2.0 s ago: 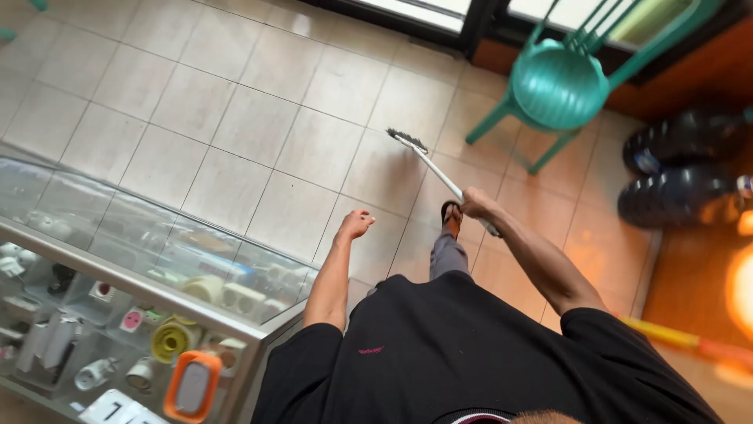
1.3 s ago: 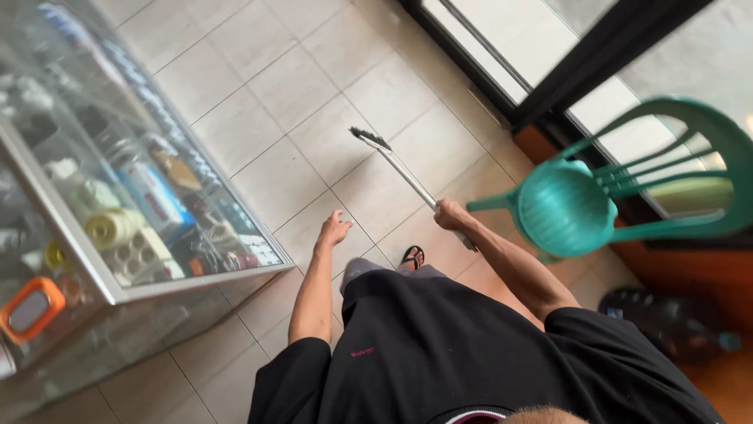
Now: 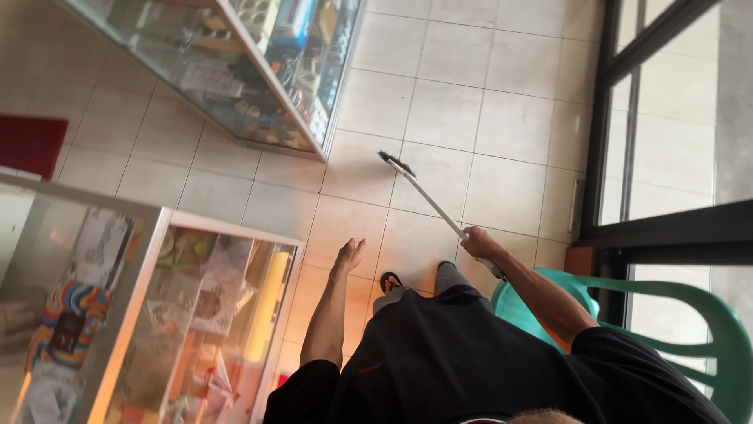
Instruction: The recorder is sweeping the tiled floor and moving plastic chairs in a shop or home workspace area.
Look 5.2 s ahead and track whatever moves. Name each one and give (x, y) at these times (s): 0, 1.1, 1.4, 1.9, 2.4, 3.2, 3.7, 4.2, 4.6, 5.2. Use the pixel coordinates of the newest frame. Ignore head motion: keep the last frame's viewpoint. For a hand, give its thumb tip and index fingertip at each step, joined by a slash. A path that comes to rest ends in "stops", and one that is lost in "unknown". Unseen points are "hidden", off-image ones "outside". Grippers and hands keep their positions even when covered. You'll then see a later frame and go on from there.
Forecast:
broom with black bristles and white handle: (432, 204) (411, 279) (383, 321) (372, 290) (416, 208) (383, 364) (403, 220) (417, 212) (385, 312) (429, 203)
left hand: (368, 237)/(361, 238) (401, 320)/(390, 319) (394, 341)/(383, 341) (384, 353)/(373, 352) (378, 352)/(368, 351) (375, 362)/(364, 362) (378, 353)/(368, 353) (378, 335)/(366, 334) (380, 323)/(369, 322) (385, 327)/(374, 328)
right hand: (461, 242)/(463, 235) (469, 284)/(461, 275) (437, 309)/(430, 305) (407, 280)/(410, 281) (442, 218)/(445, 219) (398, 304)/(402, 310) (432, 224)/(430, 225) (441, 228)/(440, 228) (411, 292)/(413, 294) (457, 214)/(452, 211)

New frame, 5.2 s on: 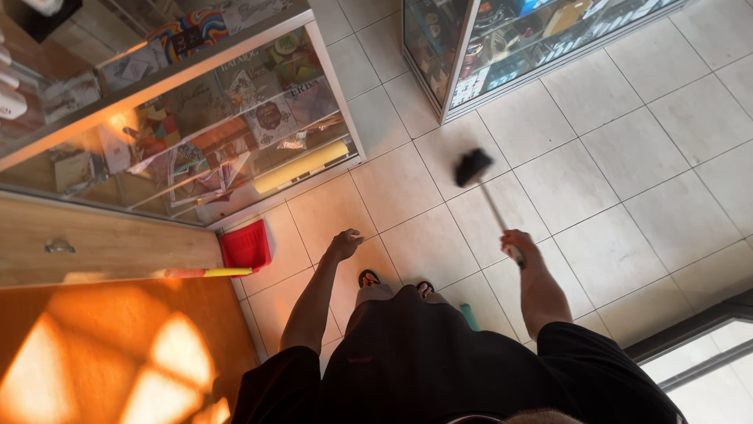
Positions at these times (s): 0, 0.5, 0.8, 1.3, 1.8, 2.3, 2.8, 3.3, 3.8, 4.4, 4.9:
broom with black bristles and white handle: (492, 205) (442, 205) (350, 223) (422, 196) (425, 191) (379, 194) (484, 187) (366, 205) (428, 185) (450, 189) (354, 211)
left hand: (366, 237)/(359, 231) (357, 238)/(351, 234) (341, 237)/(335, 234) (327, 227)/(323, 226) (323, 213)/(319, 210) (335, 217)/(329, 218) (355, 209)/(349, 209) (350, 215)/(345, 215) (351, 225)/(345, 225) (352, 225)/(346, 226) (345, 231)/(339, 233)
right hand: (502, 235)/(501, 230) (465, 230)/(463, 231) (381, 233)/(385, 241) (440, 218)/(443, 227) (440, 221)/(439, 221) (405, 215)/(405, 219) (491, 214)/(488, 214) (407, 227)/(404, 226) (456, 210)/(456, 210) (472, 224)/(469, 217) (381, 230)/(383, 232)

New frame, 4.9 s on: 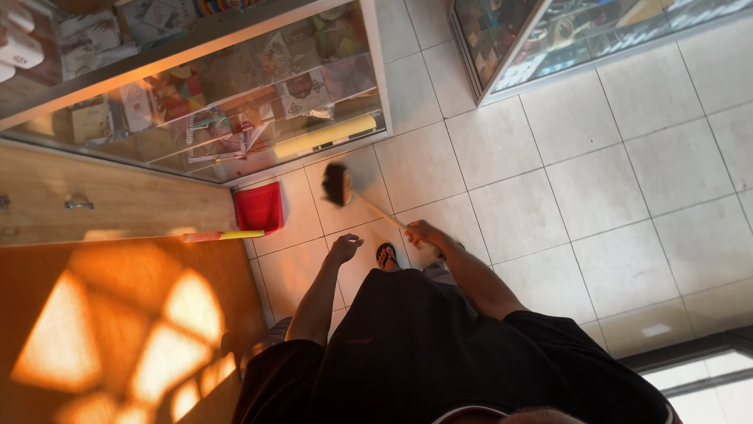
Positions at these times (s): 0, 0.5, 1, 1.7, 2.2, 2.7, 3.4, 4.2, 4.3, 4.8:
broom with black bristles and white handle: (376, 210) (524, 201) (504, 195) (468, 172) (611, 210) (443, 182) (520, 173) (498, 172) (468, 164) (565, 169)
left hand: (367, 237)/(360, 235) (382, 224)/(374, 220) (394, 219)/(386, 216) (400, 206)/(390, 204) (421, 190)/(411, 186) (423, 191)/(413, 187) (411, 198)/(402, 194) (441, 185)/(433, 181) (446, 181)/(437, 178) (459, 149)/(449, 144)
right hand: (402, 233)/(404, 236) (528, 237)/(531, 235) (511, 234)/(509, 231) (489, 206)/(483, 205) (596, 236)/(592, 233) (468, 220)/(461, 214) (530, 221)/(529, 209) (508, 216)/(507, 202) (488, 209)/(485, 199) (561, 213)/(562, 206)

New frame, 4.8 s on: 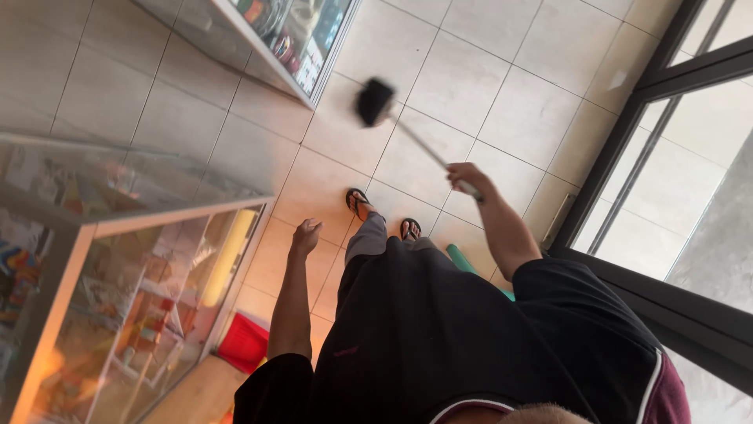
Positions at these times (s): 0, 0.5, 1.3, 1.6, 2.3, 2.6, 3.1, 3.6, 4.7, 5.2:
broom with black bristles and white handle: (418, 140) (436, 106) (449, 114) (479, 124) (400, 162) (479, 146) (401, 158) (377, 171) (354, 186) (412, 159)
left hand: (326, 220)/(318, 216) (311, 178)/(306, 173) (316, 159)/(311, 156) (320, 163)/(315, 159) (344, 205)/(338, 201) (351, 211)/(344, 207) (352, 217)/(344, 214) (345, 221)/(338, 217) (356, 219)/(350, 215) (350, 221)/(343, 217)
right hand: (447, 177)/(444, 167) (448, 152)/(447, 147) (460, 154)/(460, 151) (478, 160)/(473, 161) (429, 195)/(422, 185) (491, 184)/(487, 180) (429, 204)/(424, 191) (404, 207)/(401, 200) (396, 216)/(389, 207) (437, 193)/(434, 186)

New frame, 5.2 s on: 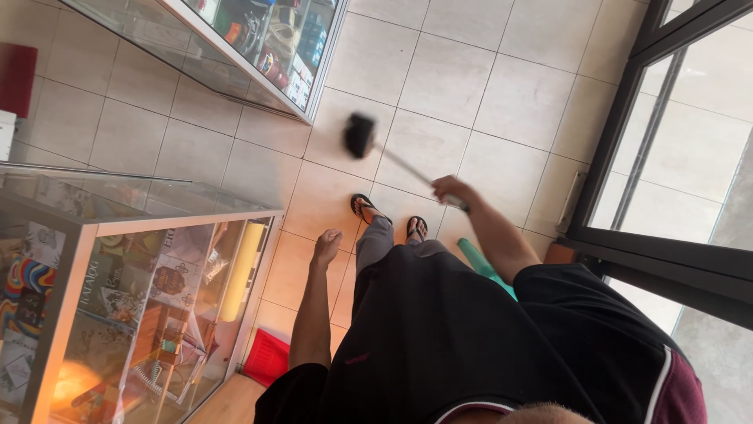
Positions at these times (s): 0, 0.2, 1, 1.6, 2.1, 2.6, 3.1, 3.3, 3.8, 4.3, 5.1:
broom with black bristles and white handle: (404, 164) (451, 143) (387, 169) (322, 261) (427, 182) (361, 222) (344, 277) (373, 225) (480, 162) (375, 214) (497, 126)
left hand: (345, 228)/(340, 225) (346, 227)/(341, 225) (331, 248)/(328, 245) (312, 298)/(310, 294) (310, 304)/(307, 299) (318, 308)/(316, 302) (326, 303)/(322, 299) (334, 298)/(330, 294) (348, 272)/(343, 268) (361, 240)/(356, 237) (359, 211)/(356, 210)
right hand: (432, 194)/(429, 188) (475, 183)/(472, 172) (419, 202)/(410, 194) (349, 265)/(351, 268) (445, 221)/(441, 213) (396, 246)/(392, 250) (367, 286)/(363, 285) (401, 237)/(397, 233) (499, 188)/(495, 188) (402, 226)/(400, 230) (506, 156)/(503, 158)

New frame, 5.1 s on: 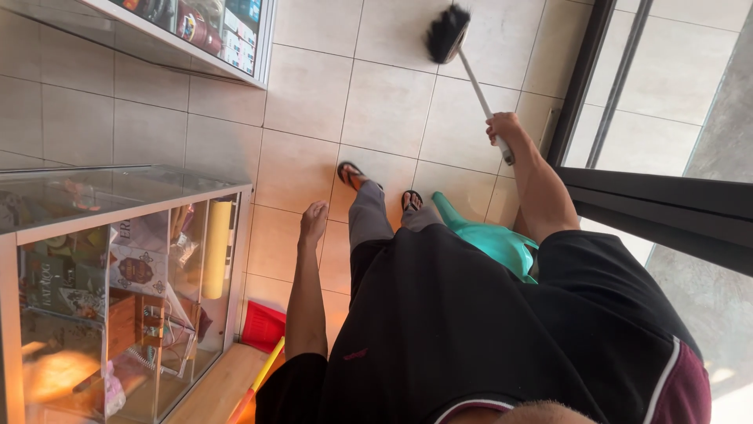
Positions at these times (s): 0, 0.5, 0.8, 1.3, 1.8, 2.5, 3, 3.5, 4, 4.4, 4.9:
broom with black bristles and white handle: (473, 82) (349, 114) (341, 116) (468, 56) (338, 49) (462, 26) (369, 22) (373, 23) (492, 3) (378, 9) (383, 3)
left hand: (328, 201)/(326, 198) (326, 179)/(323, 177) (313, 163)/(312, 159) (300, 131)/(298, 129) (296, 118)/(294, 117) (298, 96)/(296, 96) (305, 93)/(305, 94) (308, 85)/(306, 87) (317, 67)/(316, 69) (321, 58)/(319, 61) (318, 34)/(318, 38)
right hand: (485, 116)/(483, 118) (389, 146)/(382, 138) (371, 140)/(365, 131) (471, 92)/(471, 94) (371, 94)/(371, 82) (465, 68)/(463, 65) (393, 80)/(391, 66) (404, 60)/(398, 55) (493, 48)/(494, 47) (409, 58)/(406, 46) (409, 48)/(408, 39)

